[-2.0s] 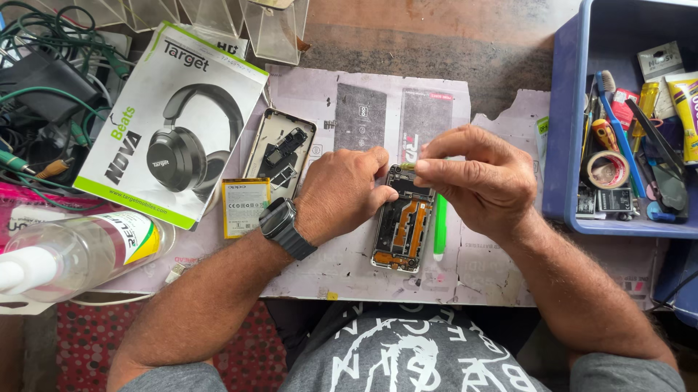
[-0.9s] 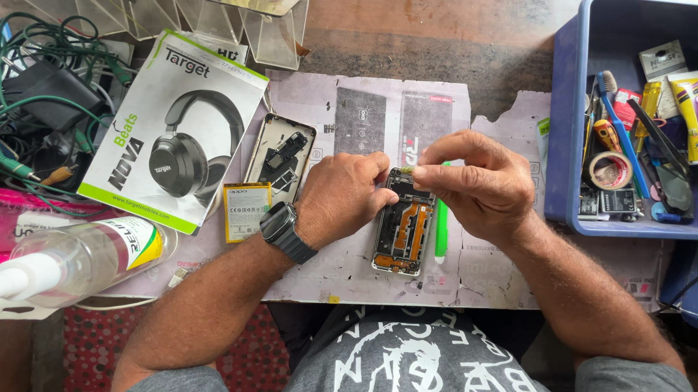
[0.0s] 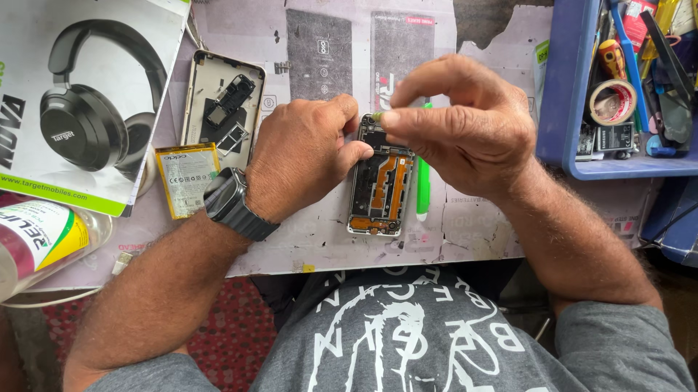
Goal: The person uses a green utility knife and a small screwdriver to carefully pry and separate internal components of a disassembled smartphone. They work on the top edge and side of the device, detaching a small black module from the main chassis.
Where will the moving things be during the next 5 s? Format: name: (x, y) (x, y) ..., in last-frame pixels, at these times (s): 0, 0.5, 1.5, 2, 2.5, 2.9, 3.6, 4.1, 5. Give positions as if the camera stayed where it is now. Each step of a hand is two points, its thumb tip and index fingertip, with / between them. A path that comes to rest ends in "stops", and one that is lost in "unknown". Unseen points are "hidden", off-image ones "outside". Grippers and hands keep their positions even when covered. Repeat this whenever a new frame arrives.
small yellow-green screwdriver: (377, 117) (378, 123) (377, 125) (380, 118) (384, 117) (393, 111) (418, 103) (463, 87) (468, 109)
left hand: (371, 153)/(349, 133) (373, 154)/(348, 137) (372, 153)/(346, 138) (368, 157)/(345, 140) (370, 156)/(348, 137) (369, 159)/(347, 138) (369, 136)/(358, 132) (236, 114)/(231, 111) (300, 80)/(279, 85)
right hand: (393, 133)/(387, 118) (394, 131)/(387, 124) (390, 132)/(378, 119) (391, 128)/(386, 109) (394, 122)/(389, 99) (401, 112)/(400, 89) (421, 108)/(435, 66) (453, 90)/(472, 54) (461, 124)/(470, 94)

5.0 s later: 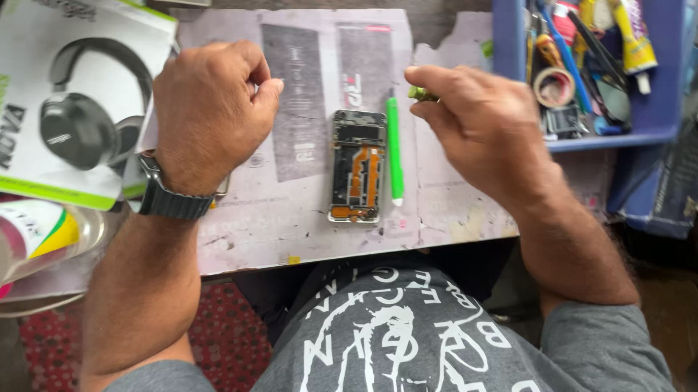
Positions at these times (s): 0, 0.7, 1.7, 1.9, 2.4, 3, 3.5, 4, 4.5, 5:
opened smartphone chassis: (357, 167) (357, 167) (357, 167) (357, 167) (357, 167) (357, 167) (357, 167) (349, 168) (357, 164) (368, 156)
green utility knife: (395, 148) (422, 124) (434, 137) (433, 93) (456, 141) (438, 126) (431, 132) (401, 139) (417, 122) (441, 113)
small yellow-green screwdriver: (421, 95) hidden hidden (482, 108) stops
left hand: (280, 81)/(262, 86) (371, 147)/(368, 101) (345, 163)/(343, 110) (348, 161)/(342, 112) (344, 157)/(344, 119) (347, 167)/(345, 124) (346, 169)/(343, 129) (327, 230)/(342, 104) (323, 226)/(326, 133) (358, 147)/(359, 61)
right hand: (418, 109)/(421, 81) (418, 145)/(426, 77) (441, 122)/(444, 92) (429, 133)/(424, 88) (409, 135)/(411, 123) (399, 137)/(396, 121) (395, 143)/(391, 125) (380, 151)/(373, 104) (377, 135)/(387, 102) (394, 128)/(415, 89)

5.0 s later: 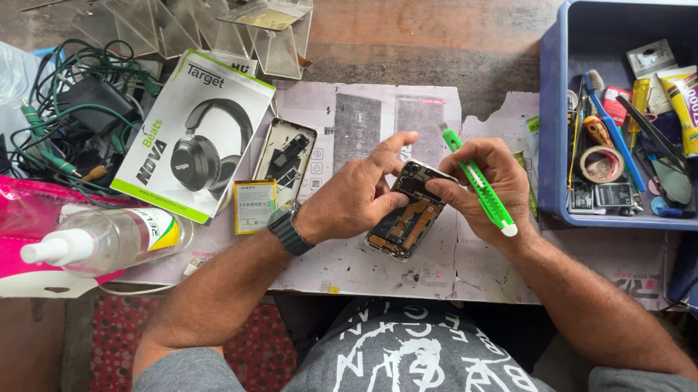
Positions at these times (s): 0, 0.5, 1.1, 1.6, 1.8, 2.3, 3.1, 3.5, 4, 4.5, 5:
green utility knife: (479, 181) (503, 165) (502, 167) (515, 188) (515, 191) (509, 193) (496, 163) (495, 192) (480, 201) (490, 174) (486, 186)
left hand: (403, 201)/(411, 134) (403, 205)/(422, 169) (399, 205)/(400, 165) (401, 212)/(403, 171) stops
right hand: (436, 189)/(457, 159) (477, 165)/(473, 138) (467, 177)/(462, 157) (474, 194)/(467, 176) (471, 194)/(465, 175) (465, 195)/(459, 178) (471, 176)/(461, 172) (449, 190)/(448, 175) (436, 189)/(439, 177) (449, 182)/(448, 171) (443, 186)/(442, 173)

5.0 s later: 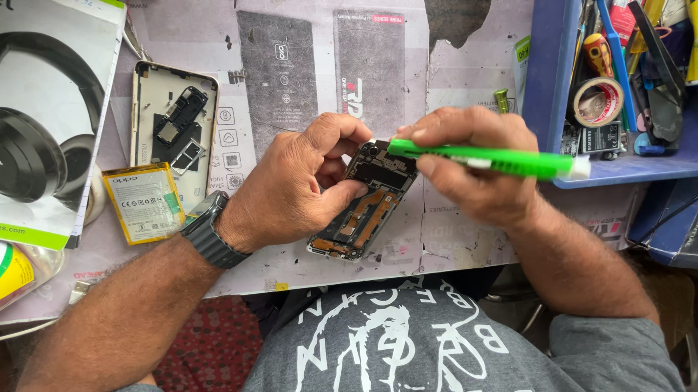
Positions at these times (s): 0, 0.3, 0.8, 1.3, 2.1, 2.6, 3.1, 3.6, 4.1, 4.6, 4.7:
green utility knife: (484, 158) (480, 173) (476, 172) (482, 155) (483, 153) (485, 116) (479, 108) (489, 150) (488, 159) (483, 104) (482, 105)
right hand: (423, 155)/(422, 138) (420, 162)/(418, 144) (422, 164)/(419, 146) (425, 155)/(408, 137) (409, 143)/(416, 136) (416, 138)/(419, 127) (419, 131)/(418, 120) (413, 141)/(418, 131) (409, 139)/(412, 134) (422, 130)/(418, 115) (421, 129)/(417, 115)

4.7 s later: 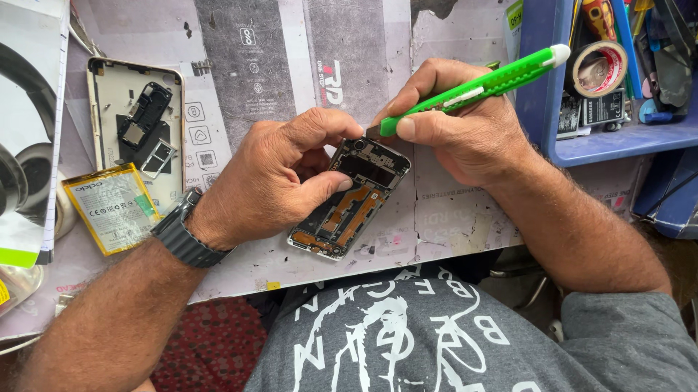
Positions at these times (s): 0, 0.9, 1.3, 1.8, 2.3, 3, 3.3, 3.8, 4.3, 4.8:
opened smartphone chassis: (349, 198) (342, 190) (343, 190) (342, 194) (338, 189) (338, 204) stops
green utility knife: (469, 93) (450, 161) (448, 157) (428, 157) (428, 151) (425, 172) stops
small yellow-green screwdriver: (496, 86) (496, 86) (496, 86) (496, 86) (496, 86) (496, 86) (496, 86) (496, 86) (473, 104) (438, 137)
left hand: (346, 181)/(360, 137) (341, 174)/(352, 132) (340, 168)/(348, 132) (340, 156)/(333, 137) (331, 149)/(323, 121) (324, 147)/(313, 130) (322, 150)/(311, 131) (332, 157)/(319, 136) (334, 149)/(322, 136) (335, 150)/(326, 134)
right hand: (405, 125)/(400, 110) (378, 164)/(386, 119) (378, 166)/(391, 126) (378, 168)/(385, 128) (388, 154)/(391, 121) (447, 158)/(433, 120) (477, 163)/(505, 118) (461, 152)/(478, 114) (482, 122)/(484, 84) (430, 151)/(458, 145)

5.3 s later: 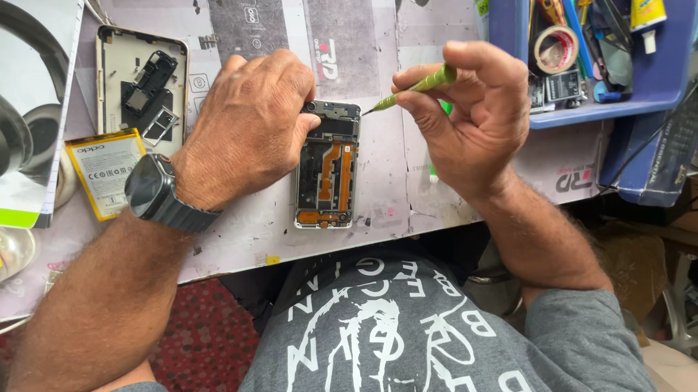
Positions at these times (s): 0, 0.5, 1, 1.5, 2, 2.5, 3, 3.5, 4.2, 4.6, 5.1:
small yellow-green screwdriver: (414, 88) (409, 88) (402, 105) (378, 101) (384, 97) (378, 104) (381, 99) (379, 99) (378, 100) (383, 97) (382, 94)
right hand: (407, 100)/(453, 56) (405, 99)/(452, 61) (399, 120)/(429, 83) (383, 104)/(401, 78) (383, 116)/(399, 84) (384, 125)/(393, 94) (386, 111)/(390, 85) (382, 103)/(387, 81) (386, 113)/(392, 88) (389, 108)/(397, 78) (392, 95)/(388, 72)

